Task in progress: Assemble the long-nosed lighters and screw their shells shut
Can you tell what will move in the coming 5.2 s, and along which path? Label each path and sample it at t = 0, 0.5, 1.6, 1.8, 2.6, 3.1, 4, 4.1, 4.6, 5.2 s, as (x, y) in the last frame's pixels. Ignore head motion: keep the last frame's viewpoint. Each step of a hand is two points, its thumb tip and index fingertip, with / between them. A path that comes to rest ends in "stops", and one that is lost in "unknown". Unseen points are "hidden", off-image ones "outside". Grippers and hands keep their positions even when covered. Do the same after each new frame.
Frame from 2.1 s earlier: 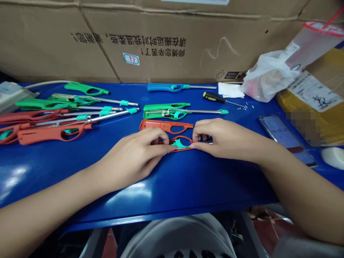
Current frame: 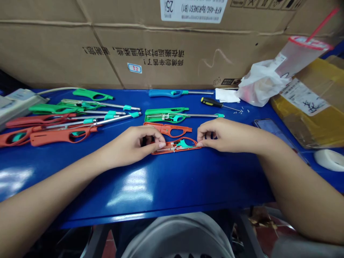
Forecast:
orange lighter shell half: (168, 130) (168, 130) (165, 123) (169, 128) (171, 141) (175, 142) (175, 145) stops
left hand: (167, 145)/(165, 147) (159, 137)/(158, 138) (152, 125)/(151, 121) (156, 134)/(157, 130) (161, 152)/(159, 148) (162, 151)/(163, 145) (163, 154)/(165, 146) stops
right hand: (201, 144)/(202, 148) (206, 123)/(206, 128) (195, 121)/(195, 127) (196, 122)/(198, 129) (197, 143)/(201, 139) (200, 143)/(203, 141) (202, 145)/(203, 146) stops

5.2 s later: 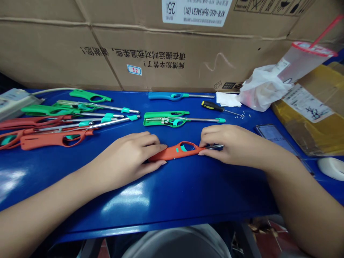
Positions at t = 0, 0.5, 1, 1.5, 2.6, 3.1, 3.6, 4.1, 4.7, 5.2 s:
orange long-nosed lighter body: (180, 152) (180, 152) (179, 151) (180, 144) (182, 151) (177, 155) (181, 151) (181, 143) (180, 140) (183, 141)
orange lighter shell half: (175, 151) (175, 151) (173, 151) (174, 141) (177, 155) (173, 158) (177, 153) (177, 146) stops
left hand: (163, 161)/(166, 152) (163, 161)/(165, 153) (162, 161)/(165, 151) (163, 148)/(165, 140) (171, 159)/(171, 151) (176, 148)/(169, 162) (171, 163)/(179, 146) (160, 154)/(170, 141) (157, 151)/(159, 144) (164, 152)/(169, 130)
right hand: (202, 151)/(206, 154) (203, 151)/(206, 154) (198, 150)/(202, 154) (197, 145)/(199, 145) (193, 146)/(195, 152) (180, 163)/(177, 149) (186, 159)/(182, 149) (202, 144)/(198, 146) (198, 146)/(210, 150) (198, 144)/(202, 147)

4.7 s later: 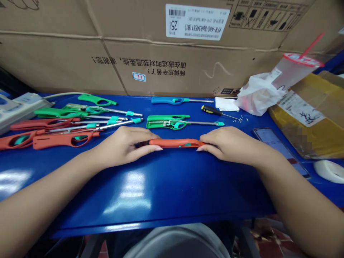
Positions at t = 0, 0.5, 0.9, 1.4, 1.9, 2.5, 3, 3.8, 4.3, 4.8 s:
orange long-nosed lighter body: (181, 142) (184, 142) (181, 150) (181, 151) (182, 147) (172, 133) (165, 130) (172, 141) stops
orange lighter shell half: (177, 145) (178, 146) (177, 149) (176, 153) (176, 149) hidden hidden hidden hidden hidden
left hand: (159, 151)/(161, 145) (166, 152)/(171, 132) (172, 157)/(173, 148) (170, 154)/(174, 150) (171, 147)/(167, 152) (163, 130)/(154, 137) (160, 129)/(156, 130) (168, 139)/(167, 136) (168, 140)/(167, 138) (170, 140)/(169, 139)
right hand: (198, 148)/(209, 152) (197, 145)/(202, 148) (186, 153)/(195, 155) (185, 154)/(191, 154) (193, 149)/(197, 150) (211, 139)/(208, 137) (211, 130)/(207, 132) (193, 139)/(194, 140) stops

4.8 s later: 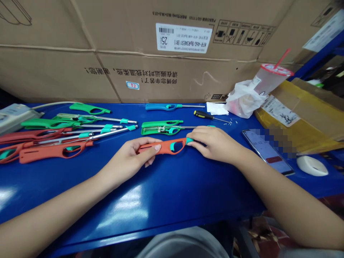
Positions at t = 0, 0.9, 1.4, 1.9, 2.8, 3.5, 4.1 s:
orange long-nosed lighter body: (168, 147) (177, 157) (178, 156) (179, 156) (178, 160) (180, 158) (180, 158)
black and yellow screwdriver: (209, 116) (211, 117) (209, 116) (247, 86) (192, 122) (200, 122) (184, 156)
left hand: (165, 146)/(164, 145) (166, 168)/(167, 155) (164, 164)/(167, 156) (166, 165)/(168, 155) (164, 161)/(166, 146) (161, 147)/(158, 154) (168, 152)/(159, 162)
right hand: (187, 143)/(187, 144) (207, 120)/(205, 115) (206, 120)/(203, 116) (241, 89)/(247, 74) (194, 110)/(196, 111) (205, 112)/(206, 113) (166, 159)/(165, 157)

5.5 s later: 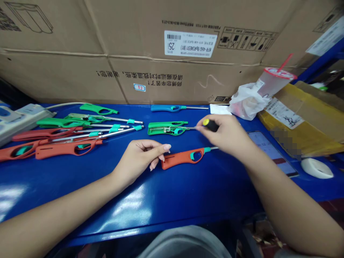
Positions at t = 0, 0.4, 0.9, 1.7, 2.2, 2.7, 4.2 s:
orange long-nosed lighter body: (185, 157) (185, 157) (185, 157) (185, 157) (185, 157) (185, 157) (177, 166)
black and yellow screwdriver: (211, 125) (239, 119) (235, 109) (194, 159) (192, 155) (191, 146) (194, 154)
left hand: (174, 147)/(168, 154) (175, 150)/(170, 148) (175, 148)/(172, 147) (176, 148)/(176, 153) (177, 151)/(176, 153) (173, 147)/(173, 148) (174, 162)/(180, 162)
right hand: (198, 128)/(197, 129) (236, 129)/(235, 124) (222, 109)/(223, 115) (180, 153)/(174, 155) (178, 152)/(172, 154) (183, 147)/(180, 145) (171, 157)/(167, 155)

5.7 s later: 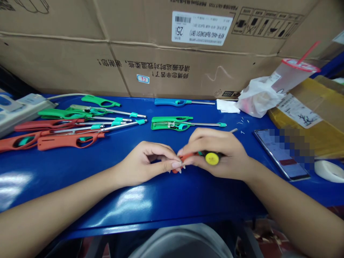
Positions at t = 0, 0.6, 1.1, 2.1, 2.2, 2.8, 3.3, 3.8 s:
black and yellow screwdriver: (213, 158) (224, 122) (222, 126) (216, 126) (216, 126) (210, 134) (207, 142) (205, 144)
small silver screw: hidden (177, 153) (177, 154) (176, 153) (176, 153) (174, 162) (173, 166) (173, 167)
left hand: (182, 165)/(184, 170) (177, 154)/(177, 156) (177, 155)/(177, 156) (177, 154)/(177, 157) (178, 154)/(177, 157) (179, 174)/(181, 160) stops
right hand: (185, 165)/(183, 160) (250, 96)/(226, 112) (241, 99)/(223, 117) (219, 114)/(221, 118) (218, 114)/(218, 118) (212, 121)/(210, 125) (207, 138)/(204, 137) (200, 148)/(199, 142)

